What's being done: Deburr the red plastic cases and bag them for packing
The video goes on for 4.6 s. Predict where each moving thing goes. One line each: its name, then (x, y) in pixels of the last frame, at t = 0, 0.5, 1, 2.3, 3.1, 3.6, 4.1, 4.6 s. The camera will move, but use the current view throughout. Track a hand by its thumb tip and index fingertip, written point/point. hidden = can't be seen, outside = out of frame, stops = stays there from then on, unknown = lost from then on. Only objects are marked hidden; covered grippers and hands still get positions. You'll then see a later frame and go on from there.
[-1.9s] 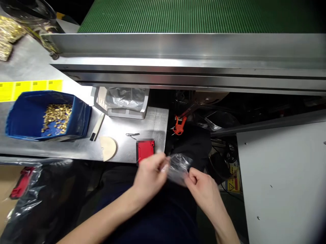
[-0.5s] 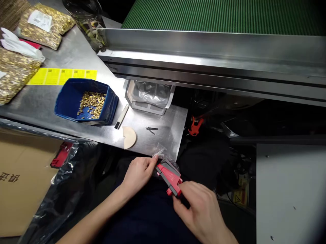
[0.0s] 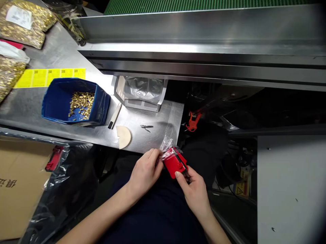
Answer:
red plastic case: (175, 163) (178, 154) (170, 156) (165, 151) (165, 149) (166, 151) (158, 183) (159, 186)
clear plastic bag: (168, 149) (174, 151) (169, 157) (165, 154) (168, 149) (169, 150) (160, 181) (162, 183)
left hand: (160, 160)/(161, 162) (169, 167)/(173, 165) (162, 150)/(167, 149) (148, 153)/(152, 145) (164, 159)/(161, 128) (181, 145)/(181, 143) (178, 160)/(179, 168) (177, 169)/(173, 177)
right hand: (176, 173)/(174, 171) (181, 162)/(177, 159) (179, 156)/(179, 152) (189, 159)/(181, 153) (181, 159)/(176, 152) (186, 151)/(181, 150) (173, 169)/(171, 156) (178, 163)/(175, 167)

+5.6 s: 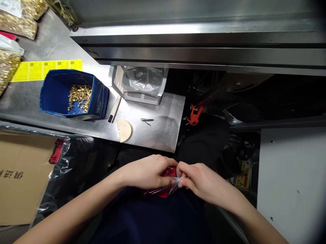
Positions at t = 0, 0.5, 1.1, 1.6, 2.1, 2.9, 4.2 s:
red plastic case: (160, 184) (154, 186) (157, 181) (151, 171) (171, 173) (161, 187) outside
clear plastic bag: (164, 184) (156, 185) (153, 185) (151, 169) (170, 172) (162, 190) outside
left hand: (177, 183)/(178, 178) (167, 182)/(174, 169) (154, 168)/(172, 161) (139, 116)/(162, 128) unknown
right hand: (183, 178)/(182, 181) (174, 176)/(180, 189) (168, 189)/(170, 198) (164, 184)/(165, 196) (166, 156)/(163, 161) (165, 186)/(164, 191) (156, 160)/(157, 162)

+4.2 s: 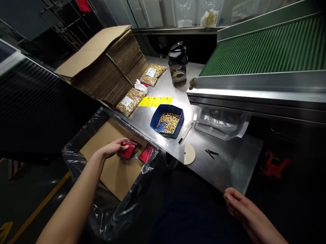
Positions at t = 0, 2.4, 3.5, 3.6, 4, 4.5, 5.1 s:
red plastic case: (127, 149) hidden (145, 143) stops
clear plastic bag: (128, 150) hidden (145, 143) stops
small brass inserts: hidden (287, 188) (286, 209) (286, 207) (287, 209) (282, 210) hidden
right hand: (229, 196)/(225, 199) (286, 196)/(281, 186) (291, 214)/(287, 212) (292, 212)/(285, 208) (290, 208)/(273, 198) (283, 206)/(269, 205) (266, 204)/(253, 203)

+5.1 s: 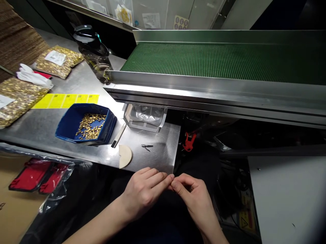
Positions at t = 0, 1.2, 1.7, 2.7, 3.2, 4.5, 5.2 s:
small brass inserts: hidden hidden (174, 198) (175, 195) (176, 196) (173, 188) hidden
left hand: (169, 183)/(176, 177) (173, 196)/(179, 193) (172, 197)/(177, 193) (176, 198)/(177, 190) (176, 199)/(179, 191) (171, 189)/(171, 187) (166, 193)/(175, 190)
right hand: (171, 182)/(167, 185) (173, 194)/(171, 193) (172, 196)/(170, 197) (175, 199)/(174, 192) (176, 200)/(174, 193) (171, 189)/(169, 192) (171, 194)/(166, 194)

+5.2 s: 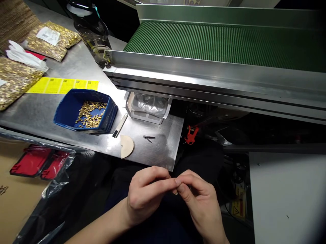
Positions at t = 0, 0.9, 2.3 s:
small brass inserts: hidden (178, 181) (184, 191)
left hand: (170, 184)/(181, 182) (176, 182)/(179, 178) (185, 193)/(183, 183)
right hand: (176, 185)/(170, 185) (177, 182)/(174, 186) (182, 192)/(178, 195)

